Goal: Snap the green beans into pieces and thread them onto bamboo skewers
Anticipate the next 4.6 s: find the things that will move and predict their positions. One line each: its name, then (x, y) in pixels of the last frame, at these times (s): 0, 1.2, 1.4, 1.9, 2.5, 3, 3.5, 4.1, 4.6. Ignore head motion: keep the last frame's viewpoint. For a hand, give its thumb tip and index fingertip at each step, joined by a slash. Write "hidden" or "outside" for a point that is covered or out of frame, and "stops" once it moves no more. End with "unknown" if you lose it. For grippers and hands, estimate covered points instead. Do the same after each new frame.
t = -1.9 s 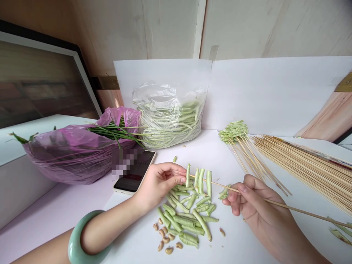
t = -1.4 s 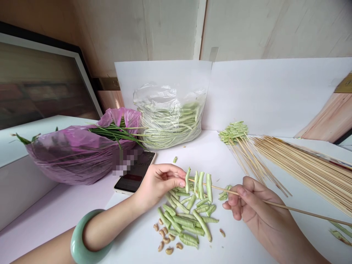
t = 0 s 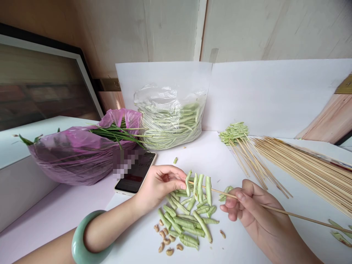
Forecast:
slender green bean piece: (188, 183) (188, 185) (188, 186) (188, 187) (189, 188) (190, 189) (189, 190) (189, 184) (188, 186)
left hand: (189, 186)/(188, 180) (191, 191)/(186, 183) (191, 191)/(186, 184) (191, 192)/(185, 185) (192, 193)/(186, 187) (192, 195)/(187, 188) (191, 195)/(187, 188) (191, 184)/(188, 180) (194, 189)/(189, 184)
right hand: (238, 191)/(247, 208) (236, 192)/(248, 211) (237, 191)/(249, 211) (236, 193)/(249, 212) (235, 193)/(249, 212) (235, 193)/(249, 211) (234, 193)/(247, 211) (233, 192)/(244, 206) (230, 193)/(243, 208)

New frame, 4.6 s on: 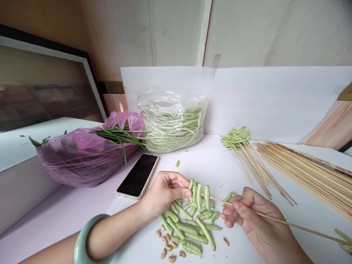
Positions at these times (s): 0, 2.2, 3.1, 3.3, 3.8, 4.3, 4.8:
bamboo skewer with green bean pieces: (263, 215) (261, 217) (258, 224) (260, 227) (261, 232) (260, 226) (265, 222)
slender green bean piece: (191, 191) (191, 188) (184, 192) (184, 192) (182, 194) (183, 193) (189, 189)
right hand: (234, 199)/(247, 215) (236, 201)/(245, 218) (228, 207)/(238, 223) (228, 209)/(239, 226) (226, 214)/(238, 231) (229, 206)/(239, 225) (231, 203)/(244, 221)

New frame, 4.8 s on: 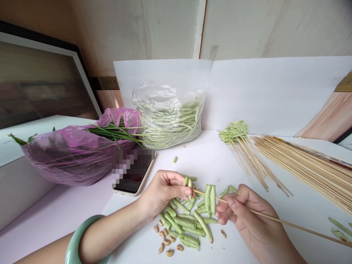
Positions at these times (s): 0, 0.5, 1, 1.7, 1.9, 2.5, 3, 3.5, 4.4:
bamboo skewer with green bean pieces: (262, 214) (263, 218) (261, 213) (263, 214) (263, 214) (248, 213) (273, 195) (270, 197) (266, 201)
slender green bean piece: (185, 184) (185, 184) (187, 182) (188, 185) (188, 185) (194, 192) (219, 169) (214, 172) (210, 177)
left hand: (198, 191)/(193, 190) (198, 190)/(192, 188) (193, 184)/(188, 182) (195, 188)/(188, 188) (195, 186)/(188, 188) (198, 195)/(193, 194) (191, 184)/(190, 189) (190, 198)/(191, 196) (186, 173)/(185, 177)
right hand: (228, 196)/(241, 214) (228, 199)/(239, 215) (230, 194)/(244, 212) (228, 197)/(239, 213) (226, 195)/(237, 212) (222, 199)/(231, 214) (246, 177)/(259, 192) (242, 179)/(254, 196) (240, 184)/(251, 201)

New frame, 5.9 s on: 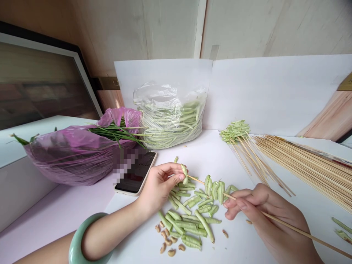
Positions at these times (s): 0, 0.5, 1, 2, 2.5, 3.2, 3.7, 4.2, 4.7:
bamboo skewer with green bean pieces: (261, 212) (261, 208) (263, 210) (258, 212) (263, 200) (269, 198) stops
slender green bean piece: (207, 183) (208, 184) (207, 188) (199, 195) (208, 180) (215, 176) (213, 178) stops
curved green bean piece: (185, 174) (185, 177) (188, 183) (195, 196) (204, 180) (210, 175) (209, 177) stops
left hand: (188, 175)/(187, 174) (189, 177)/(185, 177) (192, 183)/(188, 183) (201, 199)/(194, 193) (190, 174)/(191, 179) (182, 188)/(189, 190) (180, 188)/(191, 187) (185, 192)/(196, 189) (182, 187)/(191, 180)
right hand: (240, 199)/(251, 217) (239, 195)/(250, 213) (237, 196)/(248, 212) (228, 199)/(240, 214) (237, 184)/(248, 202) (243, 181)/(253, 198) stops

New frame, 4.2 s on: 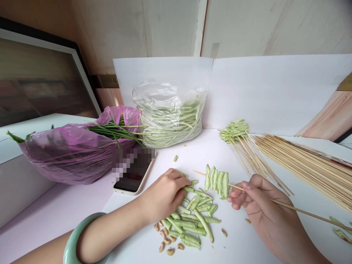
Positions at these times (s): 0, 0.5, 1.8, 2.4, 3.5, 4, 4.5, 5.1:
bamboo skewer with green bean pieces: (267, 199) (267, 199) (263, 205) (262, 207) (262, 203) (260, 206) (259, 209) (257, 208)
slender green bean piece: (212, 177) (212, 178) (207, 181) (205, 185) (205, 184) (203, 187) (202, 189) (200, 190)
curved green bean piece: (207, 177) (207, 176) (203, 180) (201, 184) (200, 183) (199, 186) (197, 189) (196, 189)
short straight green bean piece: hidden (180, 183) (186, 170) (186, 175) (187, 180) (188, 183) (188, 187) (191, 188)
left hand: (185, 191)/(195, 188) (182, 186)/(190, 179) (191, 177)/(188, 178) (193, 185)/(183, 186) (192, 180)/(189, 176) (193, 184)/(189, 183) (194, 189)/(189, 186) (195, 189)/(191, 184)
right hand: (241, 181)/(253, 200) (241, 181)/(252, 199) (236, 190)/(248, 206) (233, 191)/(245, 208) (234, 187)/(245, 203) (232, 189)/(243, 205) (232, 195)/(243, 211) (229, 192)/(238, 209)

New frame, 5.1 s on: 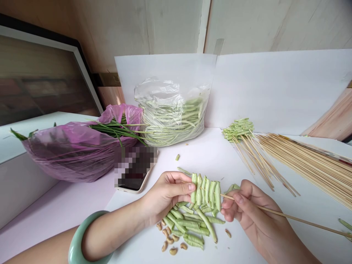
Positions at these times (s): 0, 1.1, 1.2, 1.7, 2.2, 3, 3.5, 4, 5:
bamboo skewer with green bean pieces: (264, 209) (263, 205) (263, 205) (237, 157) (243, 149) (288, 140) (265, 152) (260, 154) (260, 154)
short straight green bean piece: (194, 188) (190, 180) (190, 179) hidden hidden hidden hidden hidden hidden
left hand: (199, 188)/(195, 183) (203, 187)/(204, 189) (201, 185)/(202, 188) (182, 161)/(180, 167) (177, 156)/(182, 159) (184, 163)/(192, 176) (185, 165)/(192, 177) (188, 167)/(194, 180) (189, 169)/(194, 183)
right hand: (234, 192)/(243, 209) (233, 186)/(238, 202) (233, 185)/(239, 201) (276, 157)/(285, 150) (276, 157)/(271, 159) (301, 153)/(302, 150) (287, 157)/(286, 155) (282, 163)/(283, 161) (312, 162)/(314, 158)

